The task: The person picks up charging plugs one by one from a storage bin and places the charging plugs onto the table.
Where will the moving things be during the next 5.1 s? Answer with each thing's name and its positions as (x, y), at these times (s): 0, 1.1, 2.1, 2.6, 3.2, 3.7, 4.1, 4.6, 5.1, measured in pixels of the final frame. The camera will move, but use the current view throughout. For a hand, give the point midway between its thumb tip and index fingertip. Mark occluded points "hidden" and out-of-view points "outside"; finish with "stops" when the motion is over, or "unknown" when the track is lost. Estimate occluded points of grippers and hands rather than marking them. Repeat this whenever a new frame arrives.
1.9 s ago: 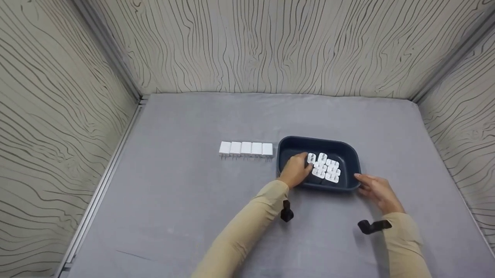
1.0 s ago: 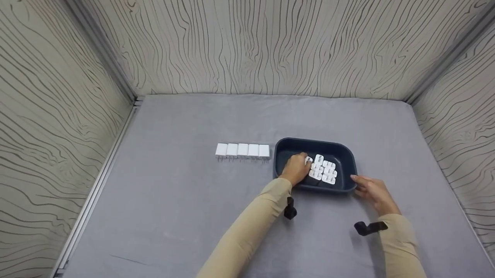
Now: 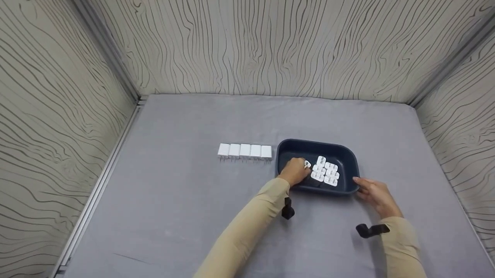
white charging plug: (307, 164) (305, 165) (303, 168) (296, 165) (286, 161) (278, 158) (272, 159) (271, 165) (271, 168)
left hand: (311, 177) (311, 176) (309, 173) (303, 170) (293, 166) (284, 162) (279, 164) (278, 170) (278, 174)

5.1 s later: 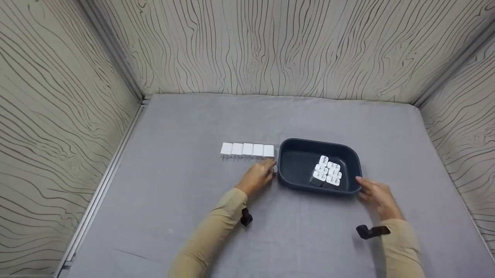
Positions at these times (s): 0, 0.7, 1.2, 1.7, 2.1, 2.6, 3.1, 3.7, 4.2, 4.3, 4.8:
left hand: (280, 174) (280, 175) (279, 175) (279, 178) (281, 177) (281, 178) (283, 175) (292, 178) (305, 184) (307, 185) (313, 186)

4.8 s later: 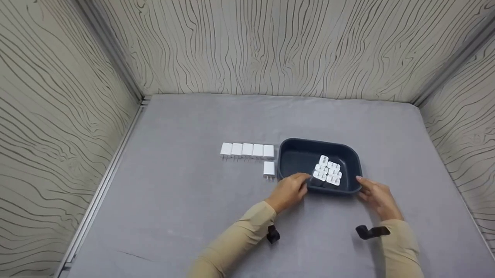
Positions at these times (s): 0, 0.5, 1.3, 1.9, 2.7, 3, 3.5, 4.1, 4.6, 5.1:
white charging plug: (319, 175) (319, 175) (320, 177) (320, 178) (317, 178) (315, 176) (312, 172) (309, 173) (307, 173) (304, 171)
left hand: (313, 186) (318, 182) (320, 181) (324, 185) (324, 185) (320, 183) (317, 180) (314, 180) (313, 181) (310, 180)

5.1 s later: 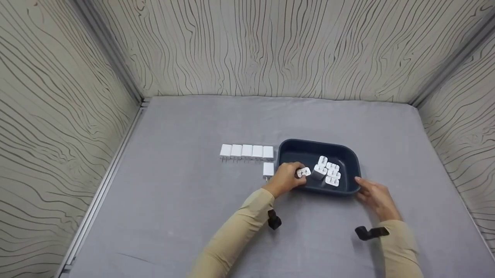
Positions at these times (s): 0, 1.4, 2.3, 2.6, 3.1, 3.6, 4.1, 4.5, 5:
white charging plug: (303, 172) (282, 164) (265, 162) (261, 164) (259, 166) stops
left hand: (309, 180) (288, 170) (271, 168) (268, 170) (266, 172) (264, 176) stops

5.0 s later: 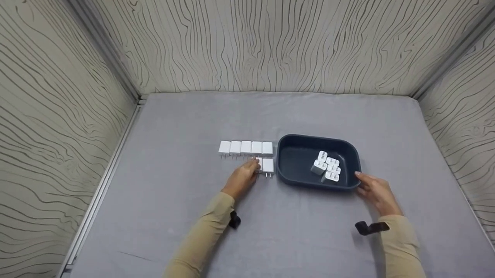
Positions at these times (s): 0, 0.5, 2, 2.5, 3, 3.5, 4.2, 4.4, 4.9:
left hand: (264, 175) (264, 176) (283, 176) (295, 181) (308, 183) (314, 179) (318, 170) (319, 170) (323, 171)

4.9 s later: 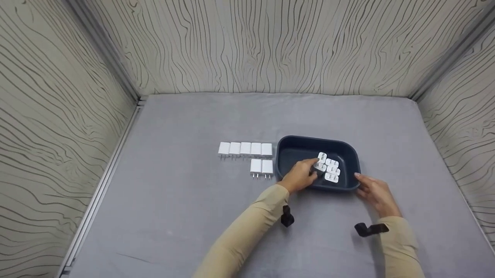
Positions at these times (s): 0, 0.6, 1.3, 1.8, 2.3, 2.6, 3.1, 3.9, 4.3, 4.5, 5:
white charging plug: (321, 167) (319, 167) (318, 170) (318, 170) (318, 169) (316, 168) (309, 165) (290, 161) (282, 159) (280, 158) (268, 160)
left hand: (322, 172) (321, 171) (324, 177) (323, 176) (322, 176) (321, 174) (314, 173) (296, 166) (288, 164) (285, 163) (274, 165)

